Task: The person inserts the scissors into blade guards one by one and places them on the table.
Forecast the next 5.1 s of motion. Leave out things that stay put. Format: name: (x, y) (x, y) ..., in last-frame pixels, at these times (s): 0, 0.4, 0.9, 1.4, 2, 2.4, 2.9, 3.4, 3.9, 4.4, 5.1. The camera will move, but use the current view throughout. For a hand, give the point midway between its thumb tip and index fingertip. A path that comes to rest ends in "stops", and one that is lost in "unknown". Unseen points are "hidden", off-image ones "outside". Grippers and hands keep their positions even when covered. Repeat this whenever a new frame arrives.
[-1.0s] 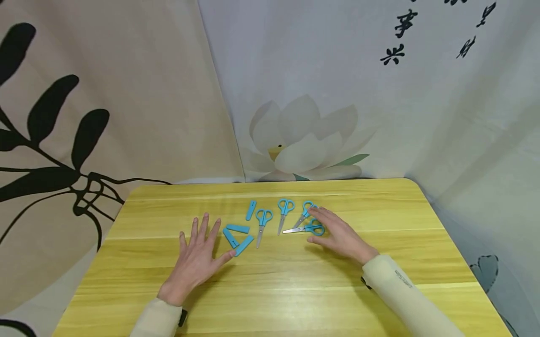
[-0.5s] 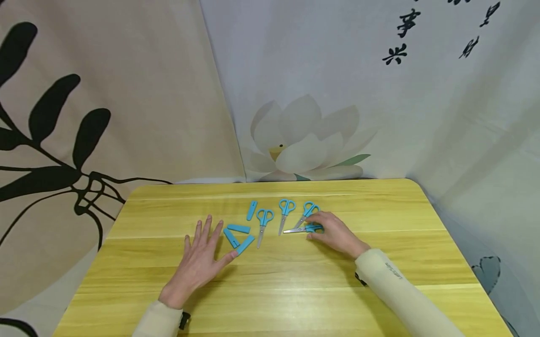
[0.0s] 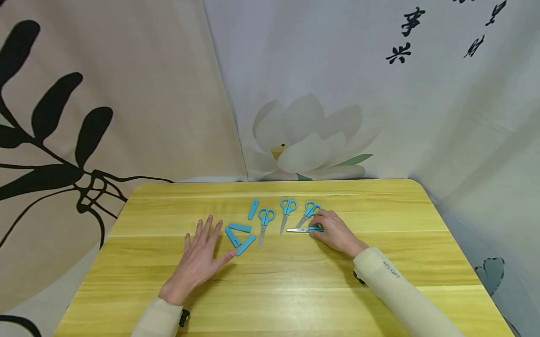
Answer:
blue-handled scissors: (308, 229) (313, 228) (321, 229) (323, 231) (324, 231) (323, 232) (320, 235) (317, 240) (310, 247) (305, 250) (301, 251)
blue blade guard: (246, 245) (246, 245) (246, 245) (246, 242) (249, 243) (250, 244) (251, 244) (252, 245) (258, 248) (263, 249) (266, 252)
left hand: (224, 236) (235, 236) (244, 236) (246, 241) (248, 244) (249, 245) (249, 244) (252, 246) (257, 247) (262, 249) (265, 251)
right hand: (304, 232) (308, 230) (316, 230) (319, 233) (320, 233) (319, 235) (317, 237) (313, 241) (307, 249) (302, 252) (299, 254)

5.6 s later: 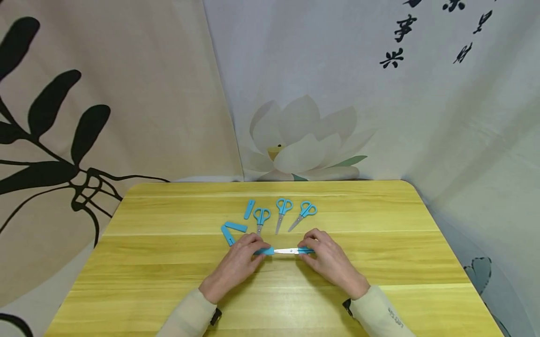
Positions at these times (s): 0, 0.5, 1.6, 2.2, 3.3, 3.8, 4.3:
blue-handled scissors: (294, 251) (292, 251) (286, 248) stops
blue blade guard: (265, 252) (267, 251) (269, 249) (273, 249) (277, 245) stops
left hand: (264, 252) (266, 251) (267, 249) (271, 249) (274, 245) stops
right hand: (294, 253) (292, 252) (286, 251) (286, 249) stops

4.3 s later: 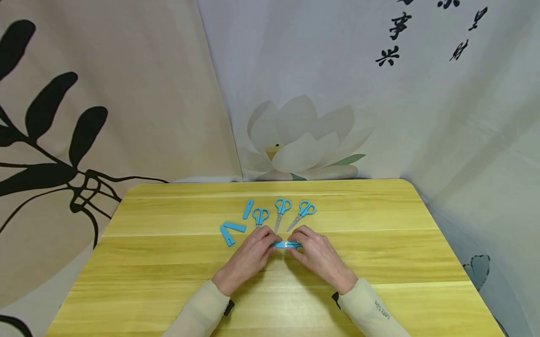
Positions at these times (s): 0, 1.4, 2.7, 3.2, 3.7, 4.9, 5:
blue-handled scissors: (284, 244) (283, 245) (241, 245) (216, 242) (204, 244) stops
blue blade guard: (277, 244) (275, 245) (230, 244) (204, 241) (193, 243) hidden hidden
left hand: (274, 245) (274, 246) (229, 245) (205, 243) (194, 243) (211, 237) (213, 238)
right hand: (284, 246) (281, 247) (298, 236) (301, 238) (301, 238) (293, 219) (292, 219)

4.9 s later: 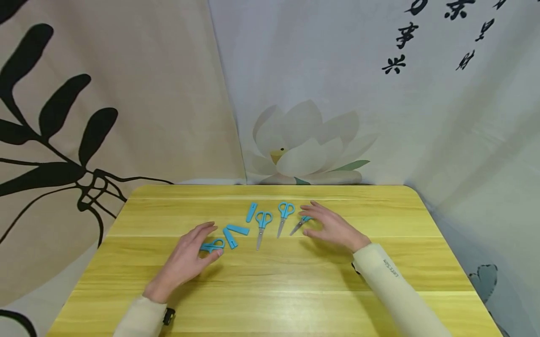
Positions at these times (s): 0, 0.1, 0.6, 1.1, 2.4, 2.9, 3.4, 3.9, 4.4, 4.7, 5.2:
blue-handled scissors: (304, 220) (304, 220) (304, 220) (305, 220) (316, 234) (320, 238) (319, 236) (318, 237) (317, 236) (315, 237) (311, 238)
blue blade guard: (238, 229) (238, 229) (238, 229) (238, 229) (238, 229) (239, 230) (240, 229) (239, 226) (241, 229) (244, 231) (250, 234)
left hand: (214, 239) (217, 240) (219, 247) (219, 245) (238, 228) (240, 229) (240, 230) (239, 228) (241, 230) (244, 233) (250, 236)
right hand: (296, 223) (296, 223) (298, 221) (300, 223) (312, 235) (317, 240) (316, 238) (314, 239) (313, 239) (312, 239) (307, 240)

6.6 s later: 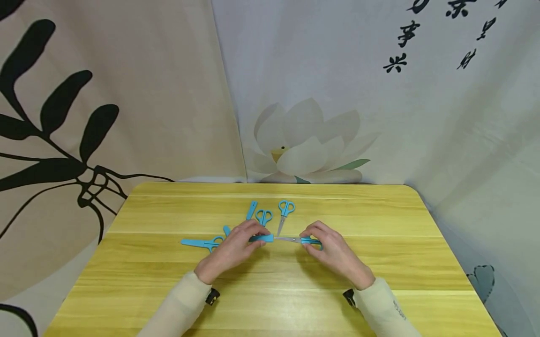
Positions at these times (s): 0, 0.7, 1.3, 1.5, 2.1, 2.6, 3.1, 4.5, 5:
blue-handled scissors: (300, 241) (297, 240) (295, 239) (295, 239) (293, 238) (291, 237) (290, 237) stops
blue blade guard: (263, 239) (265, 239) (267, 237) (268, 238) (271, 238) stops
right hand: (297, 243) (295, 243) (293, 241) (292, 241) (291, 240) (289, 240) stops

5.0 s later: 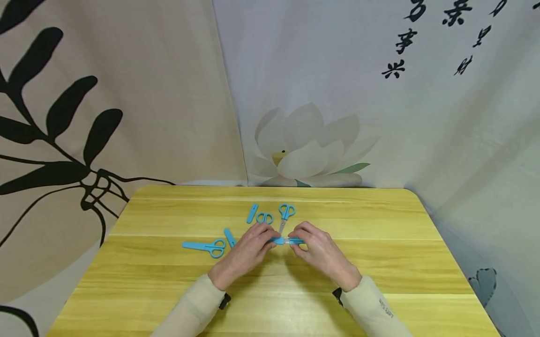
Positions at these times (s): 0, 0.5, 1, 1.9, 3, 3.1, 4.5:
blue-handled scissors: (287, 242) (286, 241) (287, 242) (261, 248) (204, 264) (205, 265) (198, 269)
blue blade guard: (276, 241) (278, 241) (280, 242) (249, 247) (191, 260) (192, 260) (184, 265)
left hand: (273, 242) (274, 242) (277, 243) (248, 247) (194, 263) (193, 263) (194, 256)
right hand: (286, 243) (284, 243) (284, 243) (296, 236) (303, 232) (304, 231) (289, 226)

